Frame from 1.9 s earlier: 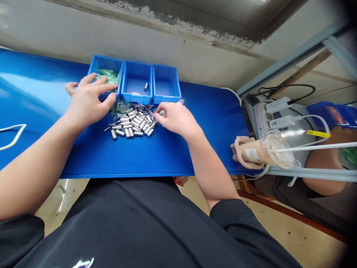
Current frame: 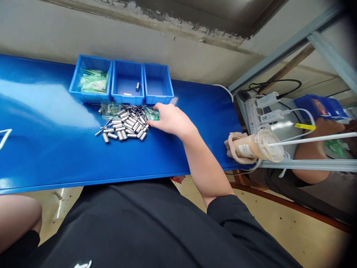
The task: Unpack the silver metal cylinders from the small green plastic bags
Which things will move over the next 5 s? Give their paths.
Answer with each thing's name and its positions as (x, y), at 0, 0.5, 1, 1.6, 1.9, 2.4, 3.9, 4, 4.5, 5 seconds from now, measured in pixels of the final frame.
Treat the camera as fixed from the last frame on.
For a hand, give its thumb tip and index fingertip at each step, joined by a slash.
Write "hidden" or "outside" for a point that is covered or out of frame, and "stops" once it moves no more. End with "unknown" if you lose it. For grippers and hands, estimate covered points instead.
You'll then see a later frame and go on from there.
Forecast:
small green plastic bag of metal cylinders: (153, 115) (150, 114) (134, 108) (128, 107) (125, 98) (126, 101) (126, 103) stops
right hand: (149, 120)/(153, 113) (152, 110)/(151, 112) (139, 101)/(137, 105) (132, 108)/(132, 101) (132, 106)/(133, 105) (133, 108)/(133, 109) (136, 106)/(135, 105) (137, 105)/(135, 105) (137, 105)/(134, 105) (138, 103)/(143, 104)

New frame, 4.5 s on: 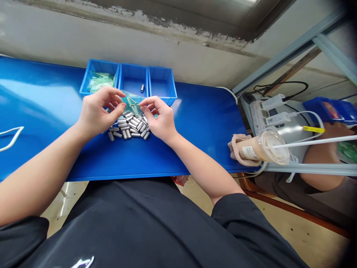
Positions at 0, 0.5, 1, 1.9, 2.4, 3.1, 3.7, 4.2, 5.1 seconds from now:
small green plastic bag of metal cylinders: (132, 103) (133, 103) (135, 103) (133, 96) (133, 97) (132, 102) (132, 104) (132, 111) (132, 112)
left hand: (126, 104)/(123, 96) (126, 104)/(121, 89) (125, 102)/(127, 100) (122, 103)/(126, 100) (123, 104)/(121, 83) (122, 102)/(127, 98) (116, 101)/(127, 99) (123, 104)/(127, 97) (127, 107)/(129, 103)
right hand: (141, 105)/(138, 105) (142, 103)/(147, 104) (142, 102)/(144, 101) (142, 103)/(142, 102) (142, 103)/(144, 92) (144, 101)/(139, 102) (141, 104)/(144, 103) (137, 107)/(140, 102) (137, 108)/(139, 103)

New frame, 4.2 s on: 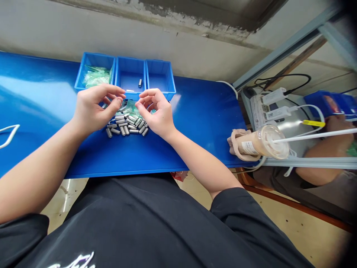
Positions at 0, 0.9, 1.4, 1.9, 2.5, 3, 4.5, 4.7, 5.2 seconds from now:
left hand: (121, 100)/(125, 92) (125, 103)/(127, 99) (126, 104)/(128, 103) stops
right hand: (136, 103)/(138, 98) (135, 103)/(138, 99) (135, 104)/(136, 100) (134, 104)/(135, 100) (133, 105)/(134, 101) (134, 105)/(134, 102) (134, 106)/(132, 106) stops

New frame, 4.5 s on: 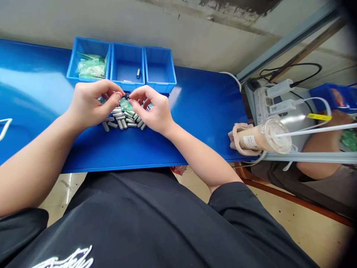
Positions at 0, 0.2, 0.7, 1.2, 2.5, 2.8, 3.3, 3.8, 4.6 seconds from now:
small green plastic bag of metal cylinders: (126, 105) (126, 106) (126, 107) (126, 107) (124, 107) (124, 107) (126, 116) stops
right hand: (131, 98)/(129, 98) (131, 98)/(129, 99) (130, 99)/(129, 99) (131, 99)/(128, 100) (130, 102)/(126, 103) (130, 102)/(126, 104) (129, 103)/(126, 106) (129, 104)/(126, 106) (154, 85)/(150, 79)

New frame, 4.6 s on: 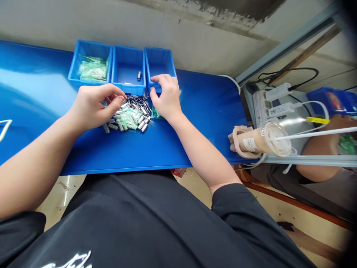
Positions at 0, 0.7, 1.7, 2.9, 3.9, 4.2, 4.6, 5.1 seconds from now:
small green plastic bag of metal cylinders: (155, 112) (155, 112) hidden (158, 112) (138, 101) (137, 101) (128, 98) (128, 93)
left hand: (121, 98)/(124, 99) (121, 98)/(124, 99) (121, 98)/(124, 100) (121, 99)/(124, 100) (127, 105)/(126, 102) (128, 104)/(124, 104) (122, 97)/(120, 99) (122, 93)/(118, 94)
right hand: (154, 88)/(150, 81) (155, 87)/(148, 83) (154, 104)/(149, 101) (154, 119)/(147, 102) (131, 106)/(125, 90) (130, 107)/(125, 88) (134, 96)/(133, 89) (136, 90)/(135, 94)

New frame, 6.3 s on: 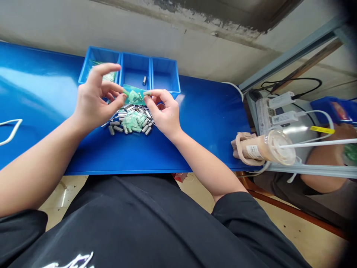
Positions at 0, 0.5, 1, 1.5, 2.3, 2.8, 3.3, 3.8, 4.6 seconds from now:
small green plastic bag of metal cylinders: (134, 96) (134, 91) (136, 93) (134, 95) (134, 106) (133, 101) (134, 90) (134, 93) (104, 72)
left hand: (131, 96)/(121, 72) (127, 95)/(129, 94) (128, 95)/(127, 89) (126, 97)/(127, 82) (128, 100)/(130, 99) (129, 100)/(130, 100) (129, 100)/(128, 81) (129, 103)/(131, 82) (106, 83)/(100, 69)
right hand: (142, 97)/(142, 96) (141, 98)/(143, 98) (137, 100)/(144, 93) (139, 101)/(141, 100) (138, 101)/(136, 99) (135, 103)/(132, 99) (141, 104)/(137, 106) (138, 102)/(142, 96) (132, 123)/(131, 116)

